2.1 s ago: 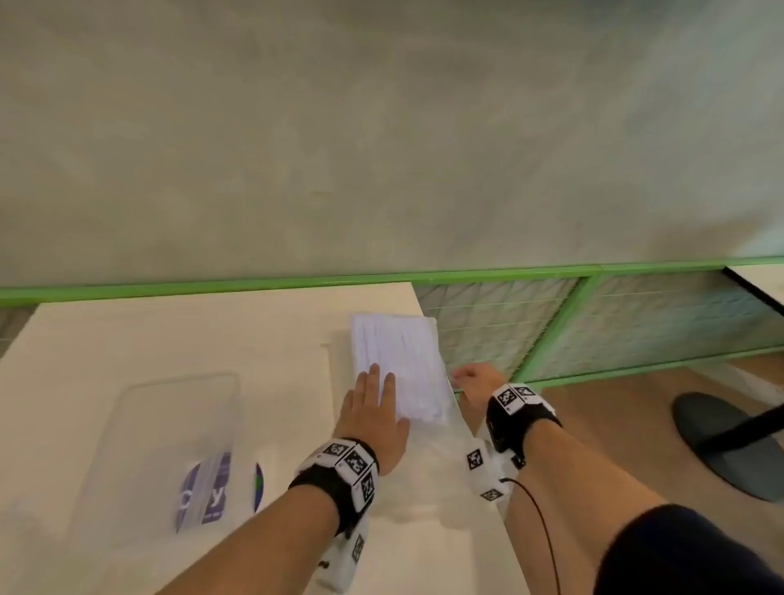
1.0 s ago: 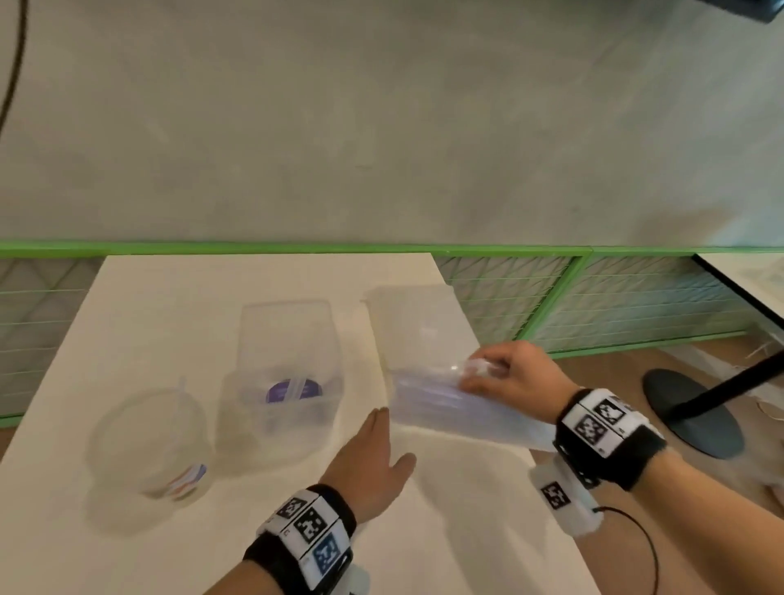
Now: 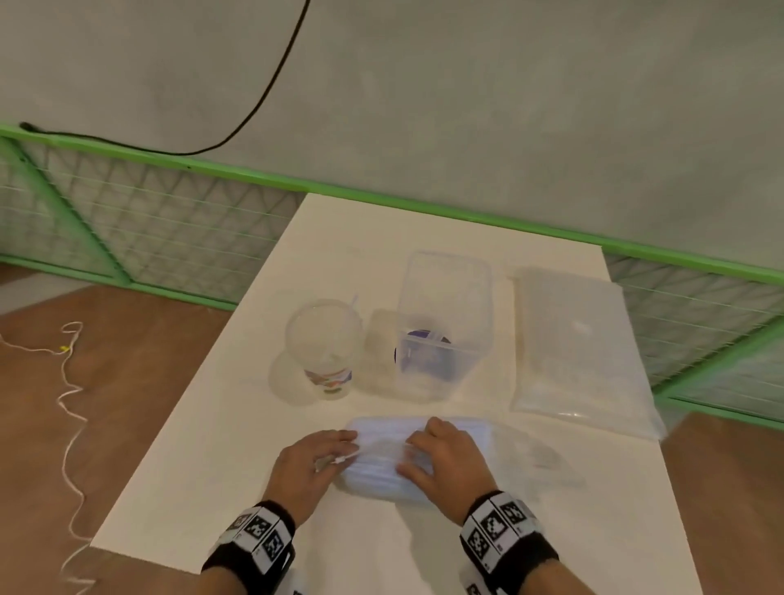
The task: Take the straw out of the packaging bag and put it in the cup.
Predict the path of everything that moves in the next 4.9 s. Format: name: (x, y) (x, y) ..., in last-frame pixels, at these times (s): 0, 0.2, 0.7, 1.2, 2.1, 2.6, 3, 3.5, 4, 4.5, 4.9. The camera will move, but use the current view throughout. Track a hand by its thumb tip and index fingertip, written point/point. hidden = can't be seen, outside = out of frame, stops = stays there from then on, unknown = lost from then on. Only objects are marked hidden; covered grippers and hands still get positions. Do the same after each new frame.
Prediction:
clear plastic bag of wrapped straws: (416, 456) (420, 460) (402, 460) (374, 461) (374, 451) (377, 455) (379, 467) (386, 467) (388, 462) (395, 473) (396, 454)
left hand: (348, 463)/(358, 453) (351, 464)/(353, 453) (323, 463)/(327, 469) (286, 435)/(289, 438) (309, 435)/(329, 415) (309, 444)/(323, 439) (288, 460)/(326, 425) (314, 470)/(341, 398) (296, 474)/(341, 394) (308, 486)/(338, 390) (296, 477)/(336, 384)
right hand: (396, 465)/(407, 451) (396, 465)/(404, 451) (391, 471)/(396, 442) (337, 442)/(341, 445) (472, 446)/(467, 447) (480, 482)/(469, 404) (492, 488)/(458, 436) (470, 492)/(443, 409) (496, 482)/(472, 402) (478, 495)/(466, 406) (484, 494)/(470, 403)

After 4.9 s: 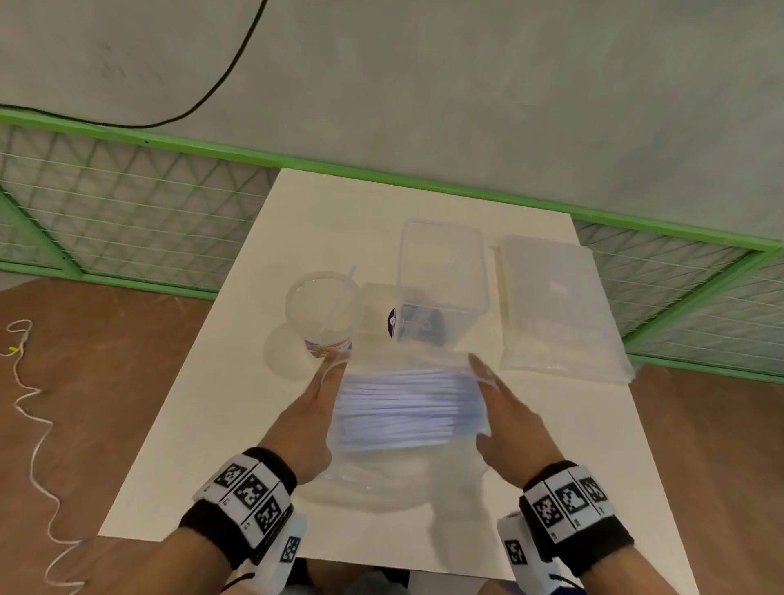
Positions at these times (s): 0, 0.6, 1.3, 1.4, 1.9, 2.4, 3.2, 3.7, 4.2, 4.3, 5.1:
clear plastic bag of wrapped straws: (407, 413) (400, 423) (393, 426) (395, 423) (395, 418) (395, 412) (392, 410) (394, 410) (395, 408) (392, 408) (380, 423)
bunch of white wrapped straws: hidden hidden hidden hidden hidden hidden hidden hidden (383, 411) (385, 412) (433, 391)
left hand: (311, 444)/(343, 353) (311, 446)/(342, 359) (332, 432)/(343, 355) (328, 428)/(344, 354) (327, 439)/(346, 354) (316, 441)/(334, 360) (306, 442)/(325, 361) (306, 441)/(322, 360) (308, 439)/(323, 360) stops
right hand: (488, 441)/(471, 361) (482, 441)/(457, 370) (464, 425)/(442, 369) (468, 423)/(445, 366) (473, 419)/(446, 386) (360, 412)/(339, 380) (353, 414)/(346, 402) (352, 413)/(349, 399) (358, 422)/(350, 408) (359, 418)/(353, 400) (397, 383)/(404, 386)

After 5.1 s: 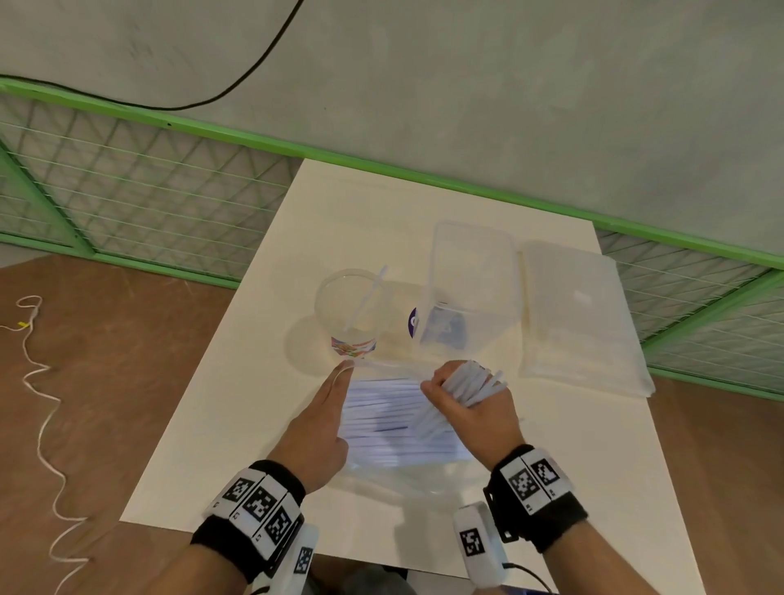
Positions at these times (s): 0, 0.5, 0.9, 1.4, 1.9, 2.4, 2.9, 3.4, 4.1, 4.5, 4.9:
clear plastic bag of wrapped straws: (407, 426) (409, 423) (405, 425) (404, 424) (392, 445) (395, 451) (400, 427) (400, 422) (410, 420) (409, 419) (402, 415)
bunch of white wrapped straws: (459, 396) (493, 302) (380, 268) (351, 298) stops
single white wrapped straw: hidden hidden hidden hidden (306, 399) (313, 417) (314, 232) hidden hidden hidden hidden
left hand: (336, 434)/(352, 356) (336, 434)/(352, 357) (334, 436)/(349, 358) (339, 433)/(355, 354) (348, 450)/(373, 379) (338, 471)/(353, 415) (334, 452)/(352, 369) (337, 437)/(350, 353) (349, 458)/(356, 368) (344, 457)/(353, 366) (330, 447)/(342, 359)
right hand: (427, 387)/(435, 391) (451, 292)/(464, 297) (345, 263)/(374, 262) (402, 257)/(407, 220) (333, 361)/(312, 368) (310, 397)/(311, 396) (335, 205)/(342, 142) (414, 304)/(398, 273) (399, 505)/(392, 488) (393, 508)/(394, 496) (391, 462)/(387, 447)

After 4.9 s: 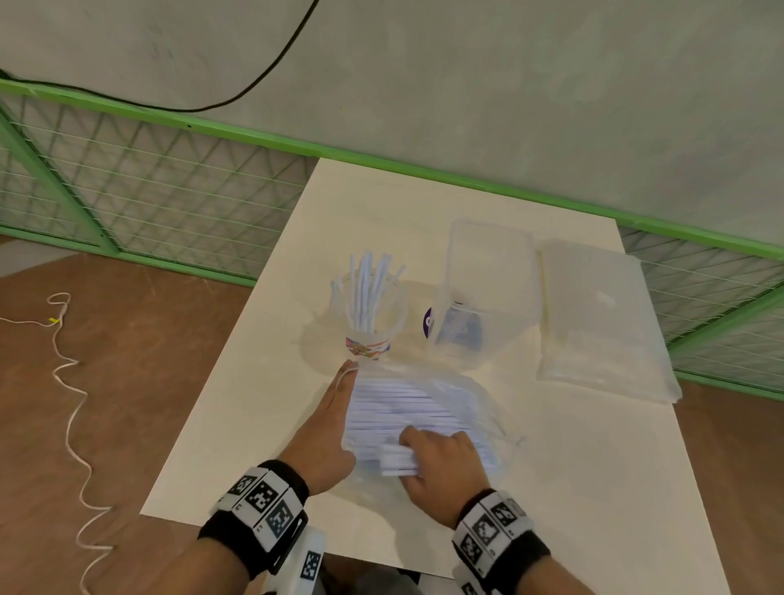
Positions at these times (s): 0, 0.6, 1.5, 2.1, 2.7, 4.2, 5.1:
clear plastic bag of wrapped straws: (416, 417) (413, 426) (411, 427) (405, 432) (410, 429) (409, 425) (383, 419)
bunch of white wrapped straws: (429, 461) (458, 450) (365, 295) hidden hidden hidden hidden
left hand: (344, 447)/(357, 360) (346, 443)/(360, 358) (343, 443)/(357, 356) (345, 449)/(358, 359) (342, 447)/(358, 362) (342, 443)/(357, 357) (342, 441)/(345, 347)
right hand: (405, 464)/(401, 449) (436, 445)/(450, 463) (356, 256)/(395, 223) (358, 368)/(414, 299) (324, 293)/(357, 229) (325, 277)/(336, 266) (363, 366)/(343, 364)

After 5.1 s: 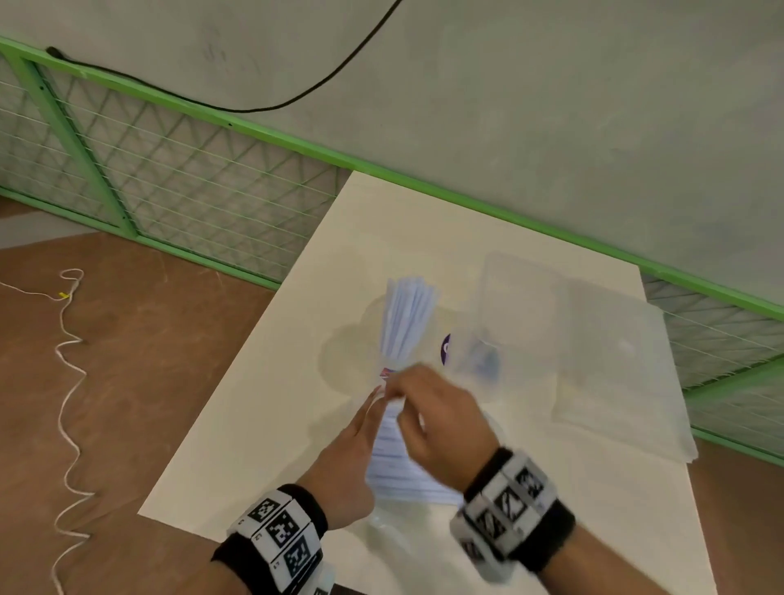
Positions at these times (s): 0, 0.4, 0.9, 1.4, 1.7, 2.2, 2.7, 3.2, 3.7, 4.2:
clear plastic bag of wrapped straws: (414, 464) (455, 478) (453, 485) (449, 489) (450, 486) (442, 485) (440, 488) (440, 491) (440, 494) (433, 495)
bunch of white wrapped straws: hidden hidden hidden hidden (431, 525) (468, 503) (463, 509) (494, 287) (421, 341) hidden
left hand: (367, 479)/(386, 381) (386, 507)/(414, 414) (371, 515)/(409, 424) (372, 523)/(402, 424) (375, 519)/(401, 420) (371, 514)/(397, 417) (373, 512)/(400, 416) (373, 506)/(401, 413) (372, 507)/(398, 413) (363, 496)/(399, 410)
right hand: (408, 408)/(387, 402) (413, 553)/(401, 518) (414, 558)/(413, 548) (410, 513)/(409, 509) (398, 519)/(406, 506) (448, 473)/(432, 494) (449, 501)/(469, 533) (480, 266)/(479, 276) (426, 279)/(456, 246) (437, 425)/(404, 412)

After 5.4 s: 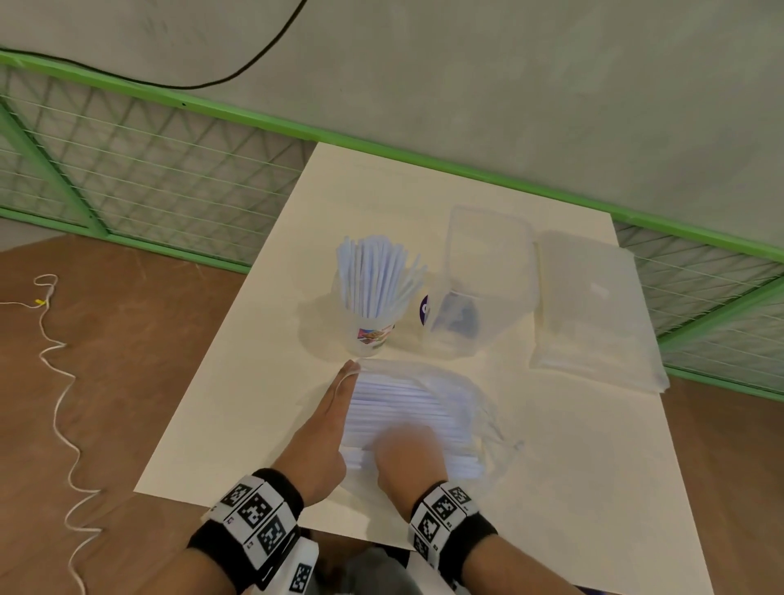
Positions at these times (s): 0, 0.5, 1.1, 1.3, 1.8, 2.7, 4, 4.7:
clear plastic bag of wrapped straws: (414, 423) (413, 422) (414, 421) (414, 420) (411, 420) (406, 415) (405, 417) (394, 416)
bunch of white wrapped straws: hidden hidden (415, 463) (416, 463) (412, 462) (422, 425) (392, 249) (374, 273)
right hand: (402, 505)/(397, 487) (405, 503)/(392, 480) (396, 468)/(389, 463) (390, 456)/(386, 445) (389, 489)/(387, 468) (404, 426)/(413, 433) (363, 250)/(379, 227) (374, 281)/(423, 224)

